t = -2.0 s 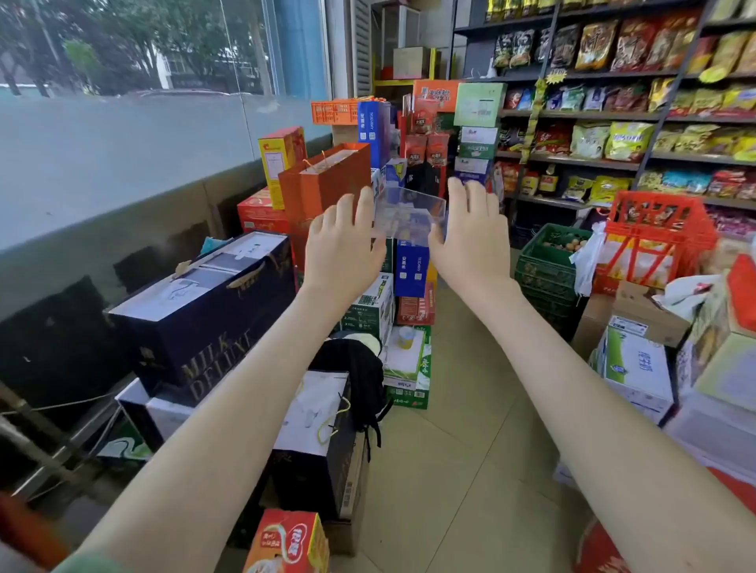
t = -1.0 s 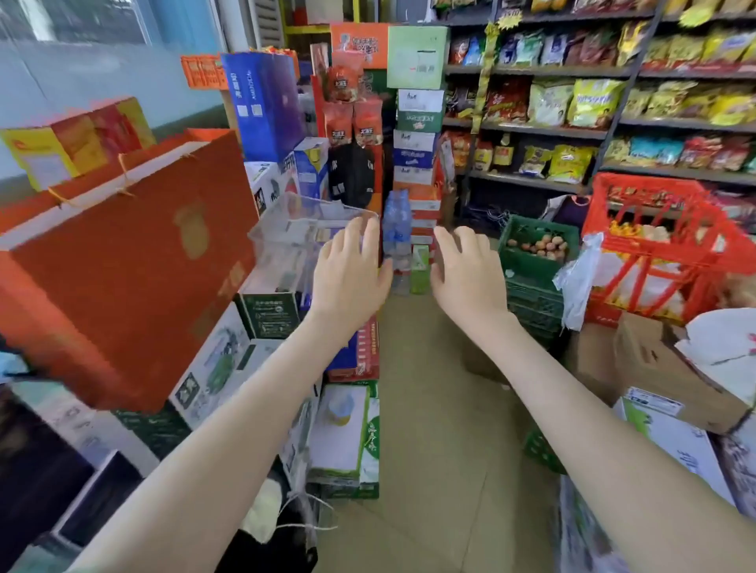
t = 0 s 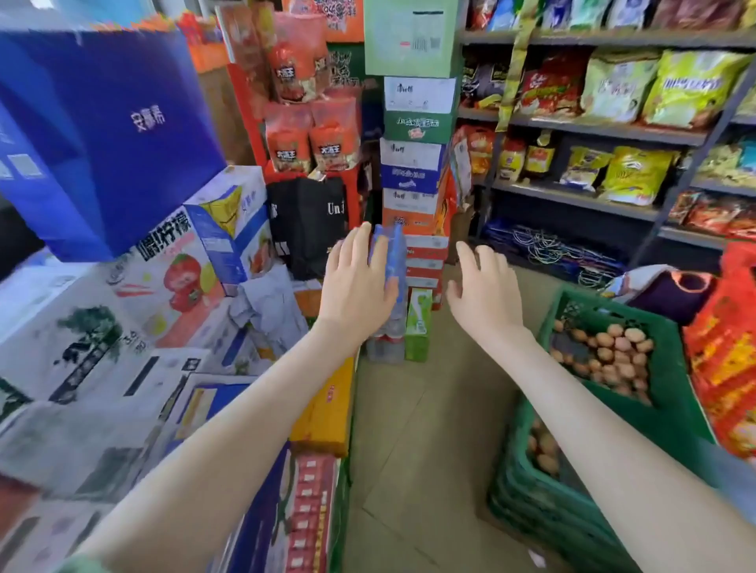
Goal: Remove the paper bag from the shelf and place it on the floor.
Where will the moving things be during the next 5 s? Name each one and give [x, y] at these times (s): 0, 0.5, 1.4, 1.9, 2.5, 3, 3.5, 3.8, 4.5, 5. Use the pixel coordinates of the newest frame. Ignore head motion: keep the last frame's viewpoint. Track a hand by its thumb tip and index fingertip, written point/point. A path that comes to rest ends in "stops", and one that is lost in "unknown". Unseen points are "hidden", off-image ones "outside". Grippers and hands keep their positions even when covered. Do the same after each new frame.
left hand: [387, 282]/[375, 243] [418, 187]/[414, 167] [517, 147]/[519, 135] [561, 144]/[565, 136] [563, 178]/[568, 174] [559, 214]/[561, 210] [561, 241]/[567, 231] [563, 245]/[568, 237] [538, 244]/[540, 233] [544, 233]/[544, 229]
right hand: [454, 282]/[464, 243] [452, 192]/[457, 170] [541, 157]/[552, 143] [579, 157]/[589, 147] [585, 185]/[592, 179] [577, 224]/[585, 218] [574, 249]/[582, 236] [576, 250]/[583, 243] [567, 253]/[567, 240] [553, 240]/[557, 233]

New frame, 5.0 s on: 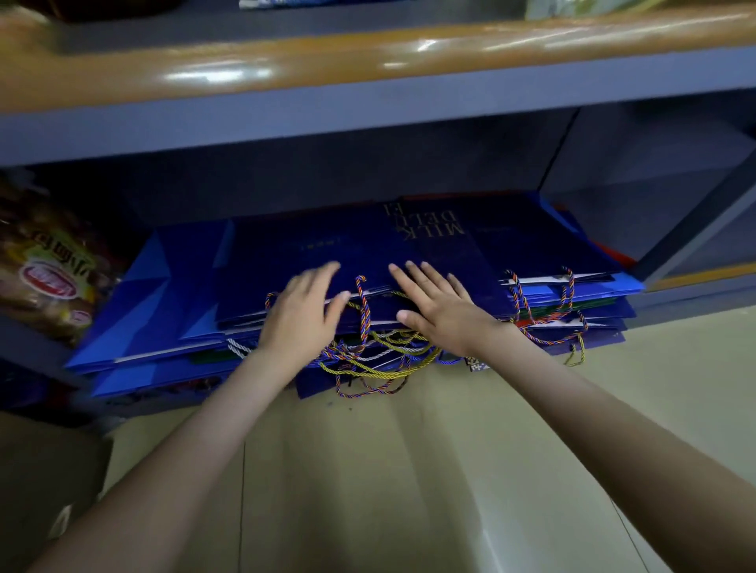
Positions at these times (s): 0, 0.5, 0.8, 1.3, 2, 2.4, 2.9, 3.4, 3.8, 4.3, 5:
small navy paper bag with red edge: [313, 260] [327, 273] [430, 288] [720, 394] outside outside stops
navy Milk Deluxe paper bag: [435, 250] [435, 250] [435, 250] [435, 250] [435, 250] [435, 250] [391, 284] [498, 329] [661, 460] [528, 461] [467, 487]
left hand: [349, 294]/[334, 263] [355, 307]/[352, 298] [501, 349]/[490, 278] [722, 497]/[674, 476] [550, 436]/[593, 408] [454, 340]/[479, 295] [407, 341]/[419, 321] [460, 384]/[448, 357] [559, 483]/[560, 439] [495, 493]/[489, 433] [433, 473]/[432, 422]
right hand: [399, 309]/[393, 264] [422, 295]/[395, 231] [537, 329]/[503, 290] outside outside/[738, 534] [598, 380]/[590, 319] [489, 365]/[478, 299] [577, 359]/[589, 313] [718, 528]/[746, 487] [571, 540]/[579, 566] [505, 487]/[505, 426]

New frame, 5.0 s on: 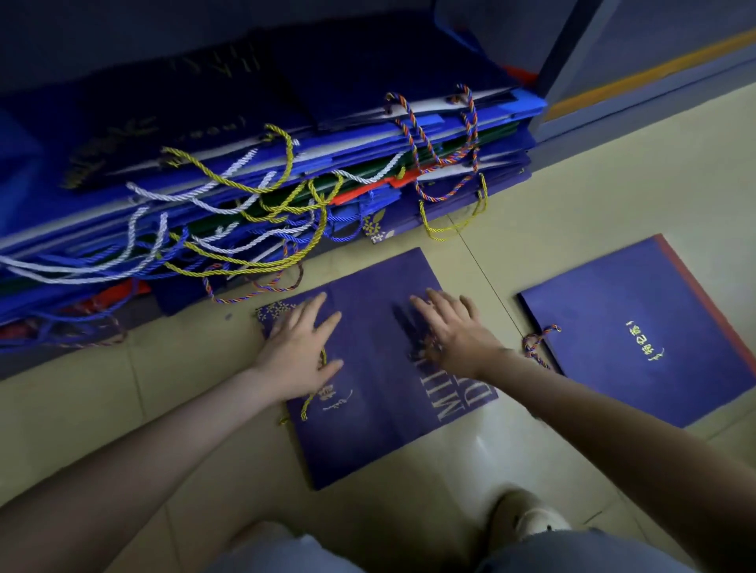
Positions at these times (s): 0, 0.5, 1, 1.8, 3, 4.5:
navy Milk Deluxe paper bag: [183, 116] [183, 116] [183, 116] [163, 182] [593, 219] [367, 368]
left hand: [343, 356]/[337, 307] [242, 184]/[194, 122] [202, 249]/[178, 192] [189, 299]/[172, 214] [489, 355]/[588, 294] [367, 431]/[362, 355]
right hand: [422, 351]/[417, 293] [326, 196]/[299, 110] [335, 206]/[316, 123] [290, 183]/[286, 78] [680, 294]/[626, 237] [437, 399]/[439, 317]

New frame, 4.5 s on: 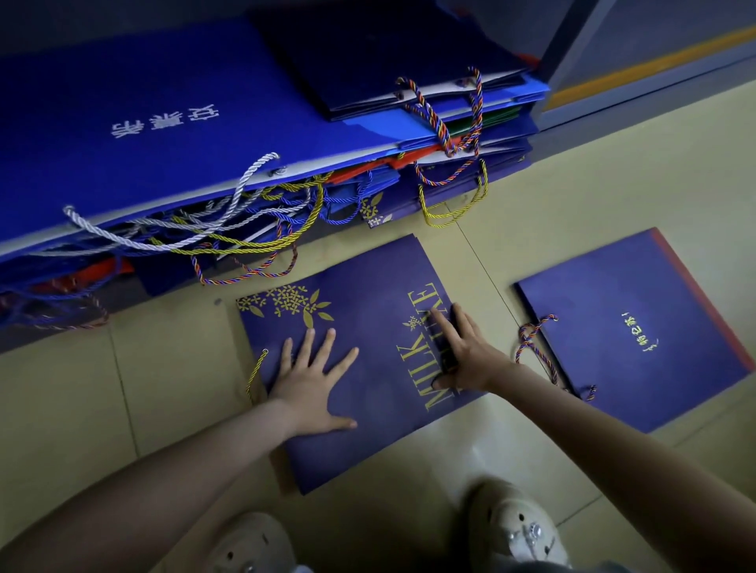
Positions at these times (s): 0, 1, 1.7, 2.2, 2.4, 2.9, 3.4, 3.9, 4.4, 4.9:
small navy paper bag with red edge: [384, 53] [384, 53] [380, 36] [452, 104] [492, 96] [649, 290] [644, 330] [650, 323] [627, 328] [627, 328]
left hand: [360, 419]/[355, 342] [356, 194]/[352, 114] [348, 116]/[357, 87] [420, 175]/[421, 151] [515, 192]/[517, 163] [514, 280]/[536, 265] [470, 317]/[517, 288] [476, 302]/[518, 265] [303, 170]/[274, 102] [307, 170]/[311, 163]
right hand: [432, 387]/[435, 304] [417, 138]/[417, 42] [443, 124]/[452, 34] [525, 199]/[495, 124] [588, 217]/[579, 142] [638, 350]/[635, 265] [569, 355]/[587, 302] [545, 344]/[573, 297] [397, 179]/[382, 85] [395, 163]/[373, 86]

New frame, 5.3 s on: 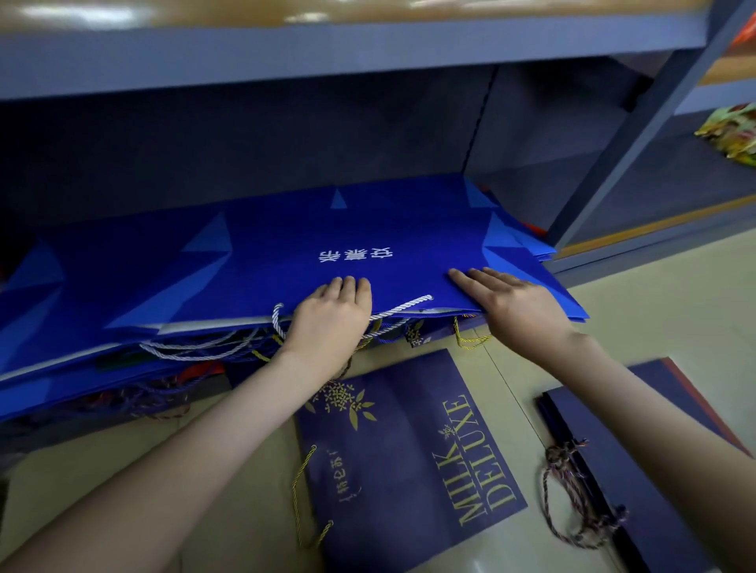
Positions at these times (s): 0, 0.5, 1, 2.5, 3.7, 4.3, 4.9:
large blue paper bag with white handles: [354, 260] [390, 269] [498, 299] outside [748, 416] outside outside
left hand: [329, 338]/[343, 296] [370, 290]/[383, 278] [450, 305]/[456, 305] outside [617, 449]/[623, 414] [513, 307]/[540, 276] [344, 303]/[334, 253]
right hand: [482, 297]/[451, 255] [449, 293]/[405, 236] [512, 302]/[465, 243] outside [706, 484]/[692, 444] [551, 349]/[553, 300] [416, 322]/[419, 256]

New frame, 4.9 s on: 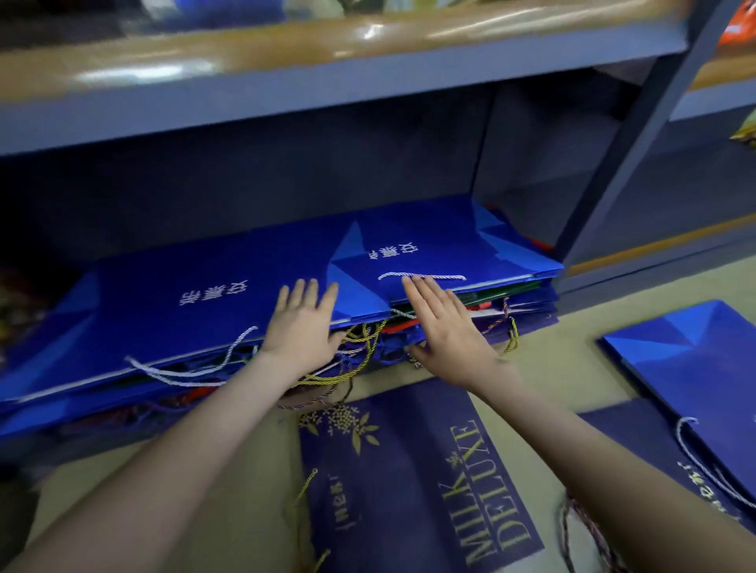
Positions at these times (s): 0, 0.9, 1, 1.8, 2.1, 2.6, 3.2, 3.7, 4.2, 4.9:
large blue paper bag with white handles: [213, 295] [441, 331] [478, 340] outside outside outside outside outside stops
large blue paper bag with white handles: [402, 248] [402, 248] [402, 248] [402, 248] [402, 248] [402, 248] [402, 248] [402, 248] [389, 276] [472, 309]
left hand: [338, 323]/[328, 274] [480, 357]/[479, 351] [512, 378]/[513, 366] outside outside [737, 466]/outside [643, 428]/[668, 407] [510, 311]/[534, 272] [378, 321]/[397, 288] [494, 331]/[501, 300]
right hand: [408, 342]/[407, 275] [596, 418]/[570, 337] [590, 427]/[568, 345] outside outside outside outside [571, 346]/[570, 296] [449, 309]/[445, 260] [608, 340]/[555, 264]

